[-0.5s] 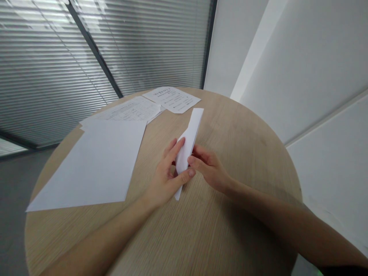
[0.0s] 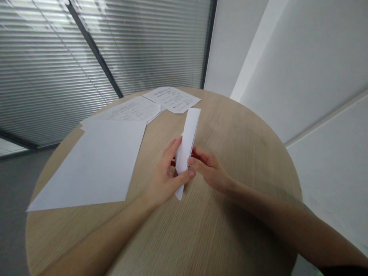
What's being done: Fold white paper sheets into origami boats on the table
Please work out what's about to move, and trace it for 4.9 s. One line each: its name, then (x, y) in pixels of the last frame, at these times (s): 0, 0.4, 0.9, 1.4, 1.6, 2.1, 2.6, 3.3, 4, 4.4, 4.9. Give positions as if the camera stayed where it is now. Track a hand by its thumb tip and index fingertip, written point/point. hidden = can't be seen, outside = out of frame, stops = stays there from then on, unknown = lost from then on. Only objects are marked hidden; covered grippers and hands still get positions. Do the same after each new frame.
right hand: (186, 161)/(179, 153) (187, 160)/(179, 155) (187, 162)/(183, 145) (185, 166)/(181, 145) (185, 166)/(181, 145) (186, 165)/(181, 145) (185, 166)/(179, 147) (185, 166)/(181, 148) (185, 163)/(181, 146) (184, 163)/(179, 149) (184, 161)/(179, 151)

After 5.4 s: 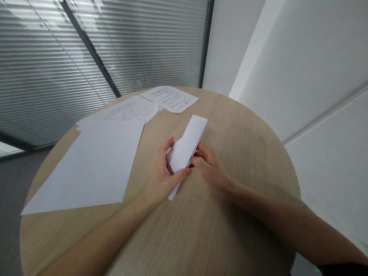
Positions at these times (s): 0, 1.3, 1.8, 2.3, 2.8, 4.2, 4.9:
folded white paper: (185, 150) (192, 147) (191, 152) (184, 158) (186, 164) stops
left hand: (190, 168)/(173, 139) (177, 163)/(181, 154) (172, 159)/(174, 154) (166, 153)/(171, 149) (168, 162)/(176, 154) (166, 167)/(175, 165) (190, 188)/(192, 163)
right hand: (190, 160)/(183, 151) (192, 161)/(192, 151) (193, 156)/(193, 153) (198, 152)/(188, 147) (200, 158)/(188, 153) (207, 166)/(195, 167) (198, 168)/(197, 170)

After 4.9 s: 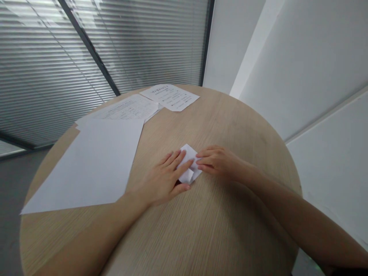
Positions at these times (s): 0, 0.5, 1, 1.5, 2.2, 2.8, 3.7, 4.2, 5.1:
left hand: (191, 187)/(192, 162) (168, 171)/(176, 157) (169, 166)/(170, 165) (170, 163)/(164, 167) (163, 163)/(163, 170) (190, 188)/(190, 159) (184, 177)/(186, 168) (175, 173)/(181, 176) (180, 171)/(184, 169)
right hand: (198, 167)/(197, 170) (200, 162)/(193, 161) (210, 166)/(196, 160) (209, 159)/(199, 161) (208, 161)/(207, 165) (203, 163)/(200, 164) (201, 158)/(190, 153) (200, 173)/(187, 176) (207, 185)/(193, 184)

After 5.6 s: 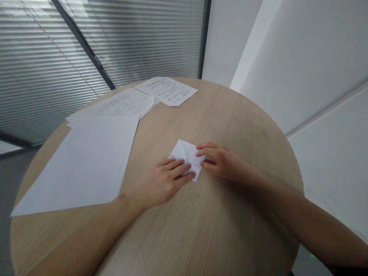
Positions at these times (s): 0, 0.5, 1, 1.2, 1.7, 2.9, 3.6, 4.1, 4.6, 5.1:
left hand: (185, 181)/(195, 176) (190, 183)/(192, 173) (184, 176)/(188, 167) (184, 179)/(187, 167) (180, 170)/(178, 147) (173, 164)/(169, 171) (179, 172)/(176, 168) (185, 204)/(194, 176) (185, 196)/(190, 180) (182, 177)/(188, 173)
right hand: (202, 163)/(196, 160) (207, 164)/(195, 150) (203, 156)/(198, 160) (200, 154)/(201, 154) (200, 156)/(195, 130) (184, 182)/(178, 167) (191, 177)/(186, 174) (194, 163)/(190, 155) (196, 164)/(189, 146) (180, 150)/(174, 136)

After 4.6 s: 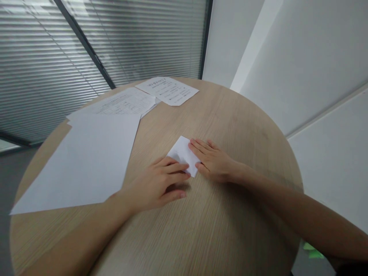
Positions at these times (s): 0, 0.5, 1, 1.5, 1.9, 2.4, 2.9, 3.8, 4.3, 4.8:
folded white paper: (185, 156) (184, 158) (185, 163) (187, 167) (186, 168) (185, 166) (187, 170) (183, 167) stops
left hand: (186, 196)/(191, 180) (183, 177)/(188, 173) (180, 170)/(178, 165) (184, 171)/(188, 151) (185, 174)/(184, 149) (183, 172)/(179, 149) (187, 185)/(184, 152) (173, 174)/(171, 175) (168, 161)/(167, 161) (170, 159)/(160, 167)
right hand: (197, 164)/(190, 146) (180, 149)/(175, 135) (186, 163)/(182, 144) (195, 171)/(187, 156) (197, 173)/(186, 164) (206, 174)/(196, 164) (205, 173)/(196, 166) (198, 174)/(198, 168) (197, 157)/(200, 161) (196, 153)/(199, 157)

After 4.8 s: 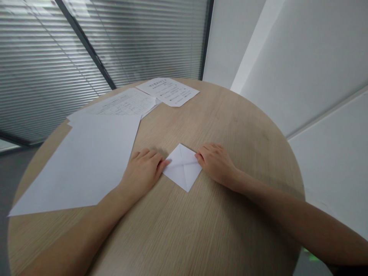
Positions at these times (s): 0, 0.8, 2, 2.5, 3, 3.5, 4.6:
left hand: (170, 160)/(160, 168) (191, 185)/(192, 157) (194, 186)/(191, 155) (195, 187)/(191, 155) (194, 187)/(194, 157) (194, 186)/(193, 157) (186, 206)/(186, 162)
right hand: (196, 154)/(199, 158) (196, 154)/(198, 157) (207, 150)/(209, 152) (208, 164)/(202, 159) (209, 165)/(204, 166) (204, 169)/(196, 164) (200, 168)/(200, 169)

